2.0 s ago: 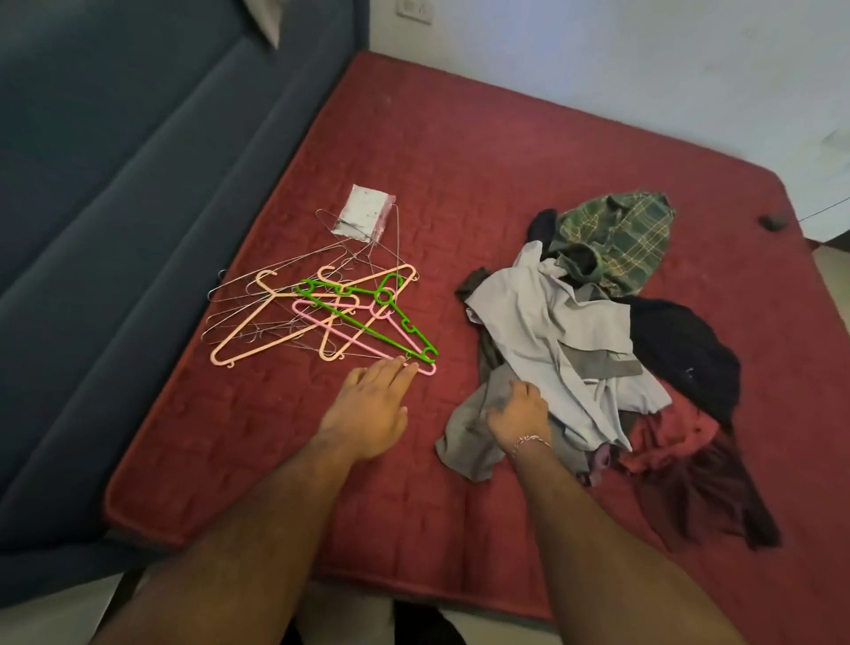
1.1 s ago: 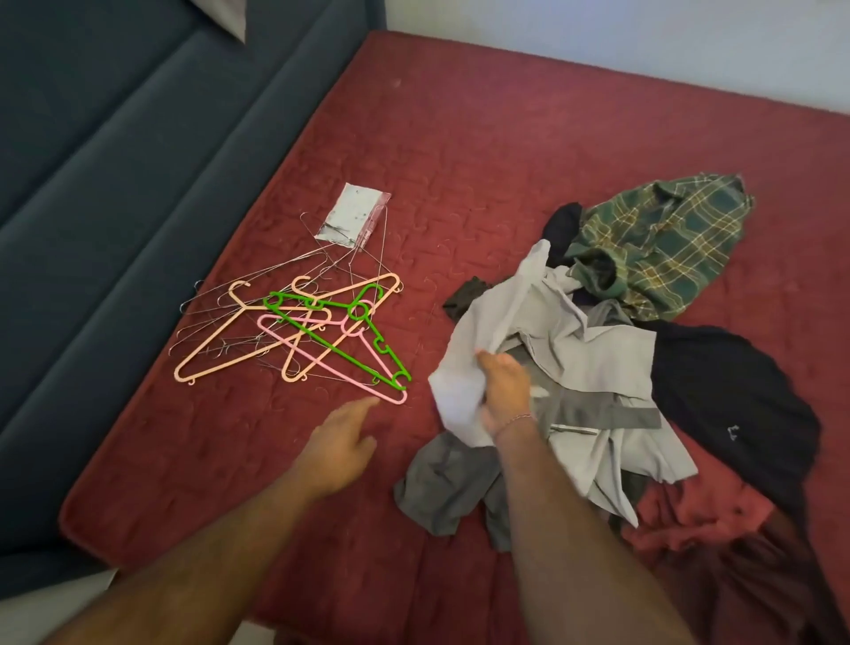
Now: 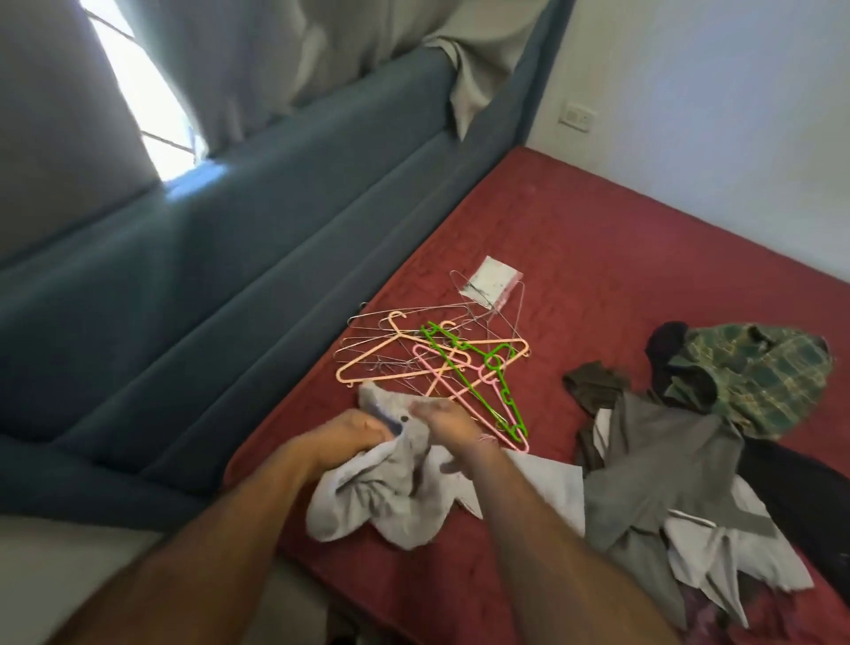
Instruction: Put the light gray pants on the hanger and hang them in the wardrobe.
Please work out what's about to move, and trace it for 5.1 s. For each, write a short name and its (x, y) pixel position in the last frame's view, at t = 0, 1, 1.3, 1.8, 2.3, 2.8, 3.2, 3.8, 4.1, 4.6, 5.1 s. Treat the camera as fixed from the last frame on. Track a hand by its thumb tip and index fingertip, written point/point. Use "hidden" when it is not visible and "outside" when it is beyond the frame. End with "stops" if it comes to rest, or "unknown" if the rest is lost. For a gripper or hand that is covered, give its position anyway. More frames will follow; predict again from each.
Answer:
light gray pants: (398, 479) (399, 432) (443, 423) (583, 290) (549, 238) (599, 125) (603, 147) (660, 92) (778, 44) outside (806, 153)
left hand: (390, 451)/(388, 462) (378, 361)/(389, 350) (514, 314)/(507, 303) (770, 143)/(669, 157) outside outside outside outside outside outside outside
right hand: (409, 400)/(419, 413) (427, 440)/(429, 424) (503, 373)/(526, 310) (716, 266)/(747, 277) (778, 190)/(739, 179) outside outside outside outside outside outside

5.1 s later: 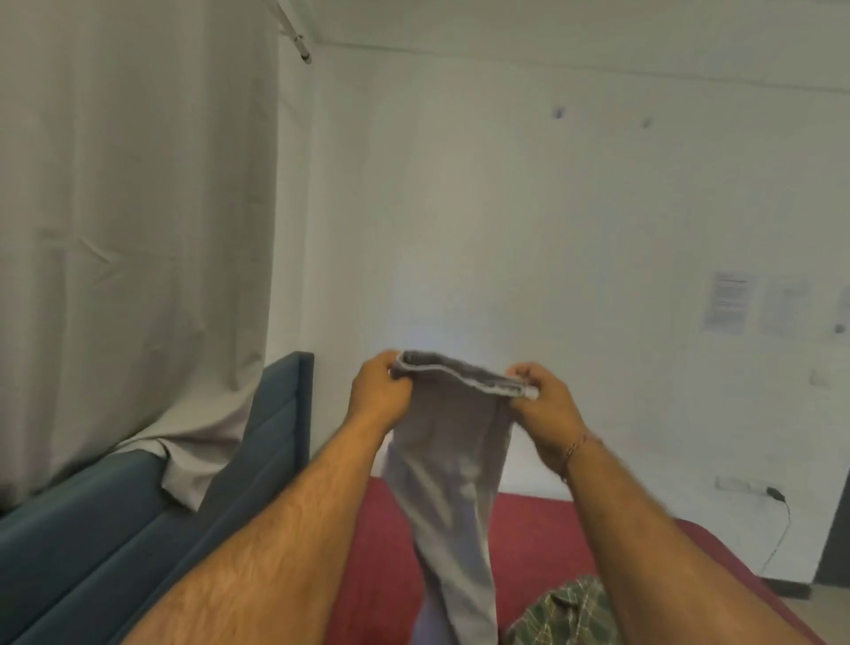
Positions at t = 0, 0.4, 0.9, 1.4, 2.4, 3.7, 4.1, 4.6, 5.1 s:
light gray pants: (452, 472) (468, 486) outside outside outside outside outside outside outside
left hand: (400, 375)/(415, 370) (421, 478)/(431, 472) outside outside outside outside outside outside outside
right hand: (509, 407)/(502, 388) (531, 498)/(526, 482) outside outside outside outside outside outside outside

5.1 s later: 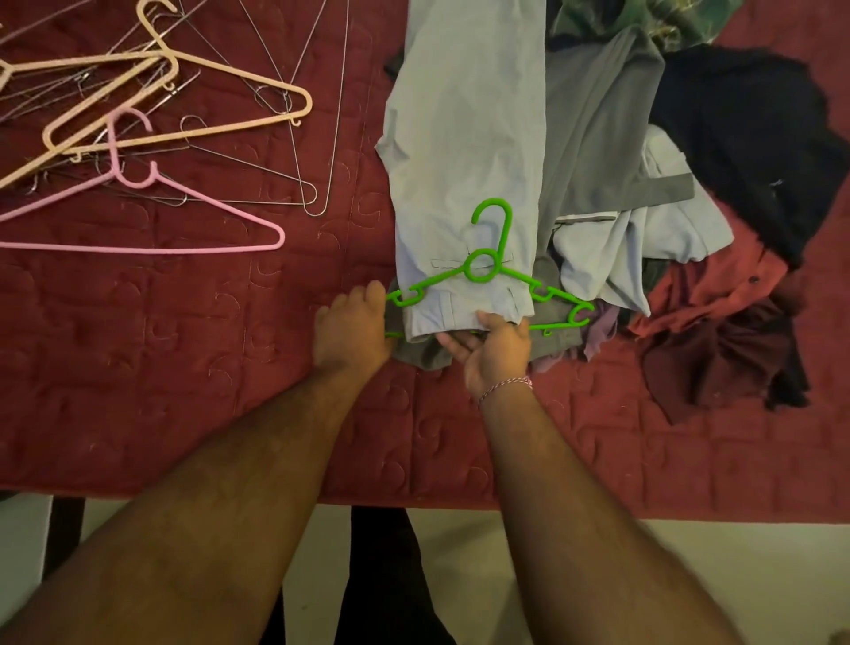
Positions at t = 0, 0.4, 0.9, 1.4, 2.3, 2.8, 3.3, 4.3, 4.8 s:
light gray pants: (467, 166) (471, 116) (496, 90) (507, 13) outside outside outside outside hidden
green plastic hanger: (483, 289) (499, 178) outside hidden hidden hidden hidden hidden hidden
left hand: (385, 341)/(373, 310) (357, 228)/(352, 196) outside unknown
right hand: (474, 320)/(491, 300) (488, 329)/(500, 305) (595, 248)/(588, 180) (581, 317)/(589, 264) unknown

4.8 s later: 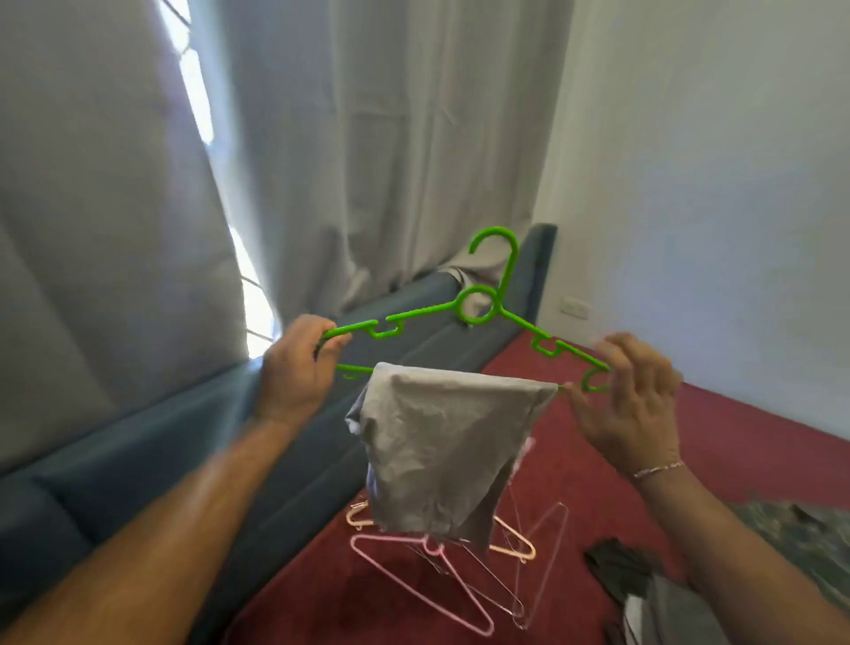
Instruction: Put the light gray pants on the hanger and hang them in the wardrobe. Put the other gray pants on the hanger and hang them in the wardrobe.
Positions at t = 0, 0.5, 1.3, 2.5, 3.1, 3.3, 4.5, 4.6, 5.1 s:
light gray pants: (445, 446) outside hidden hidden hidden hidden hidden hidden hidden
green plastic hanger: (471, 332) outside hidden hidden hidden hidden hidden hidden hidden
left hand: (338, 331)/(330, 341) outside unknown
right hand: (573, 382)/(595, 340) (33, 118)/(37, 136) unknown

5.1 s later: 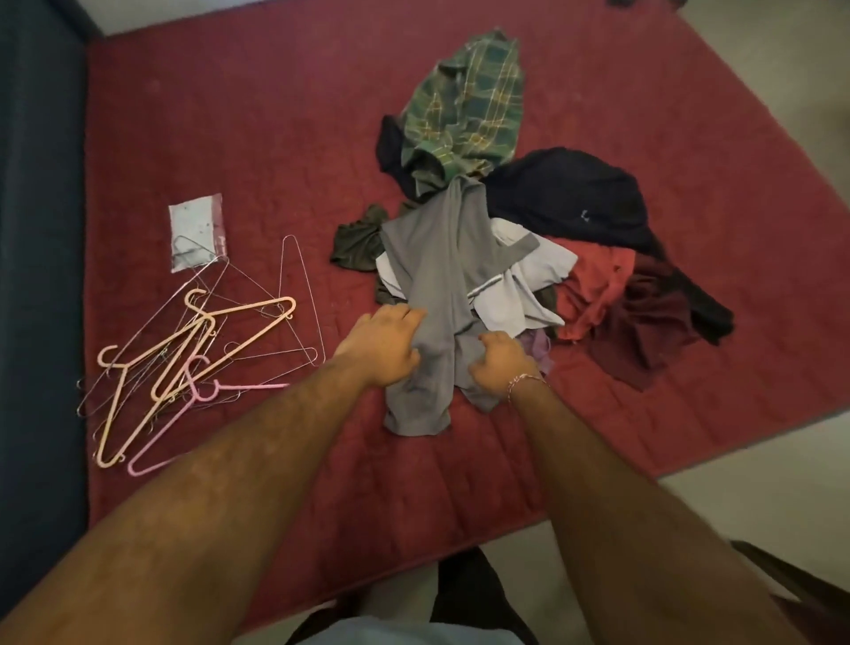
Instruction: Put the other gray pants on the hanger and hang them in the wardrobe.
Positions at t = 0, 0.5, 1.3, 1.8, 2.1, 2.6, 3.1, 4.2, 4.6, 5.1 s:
dark gray pants: (438, 286) (448, 280) (430, 310) (385, 335) (344, 285) (297, 246) outside outside outside outside
left hand: (417, 350)/(421, 310) (431, 307)/(427, 276) (416, 340)/(387, 297) (345, 250)/(351, 265) (236, 159)/(262, 171) (248, 69)/outside unknown
right hand: (474, 367)/(483, 340) (473, 282)/(484, 271) (410, 298)/(405, 299) (407, 299)/(401, 290) (323, 283)/(369, 219) outside unknown

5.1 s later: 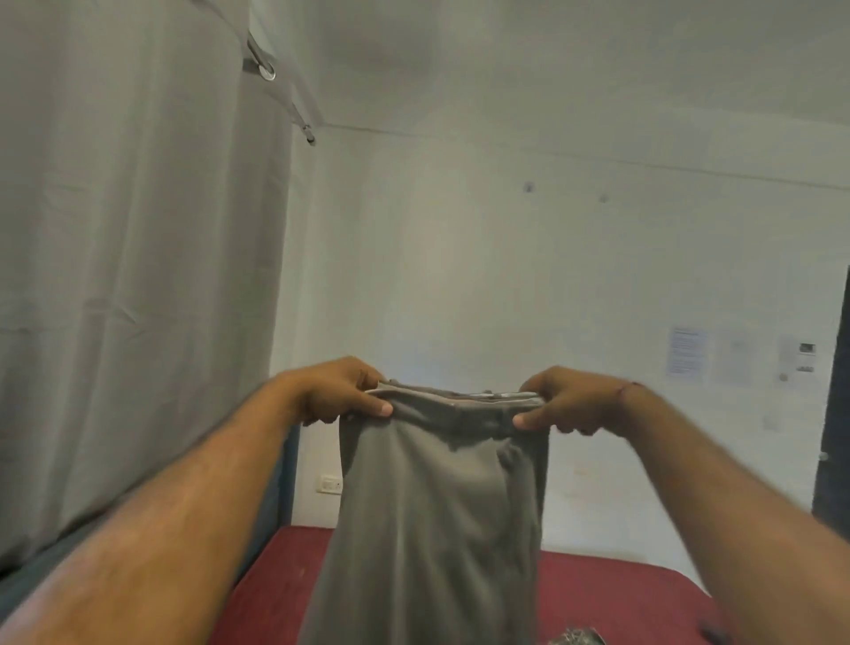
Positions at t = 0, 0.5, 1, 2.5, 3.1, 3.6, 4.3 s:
dark gray pants: (438, 512) (451, 439) outside outside stops
left hand: (390, 416)/(380, 416) (420, 303)/(426, 289) outside outside outside outside outside
right hand: (517, 424)/(526, 422) (539, 326)/(531, 300) outside outside outside outside outside

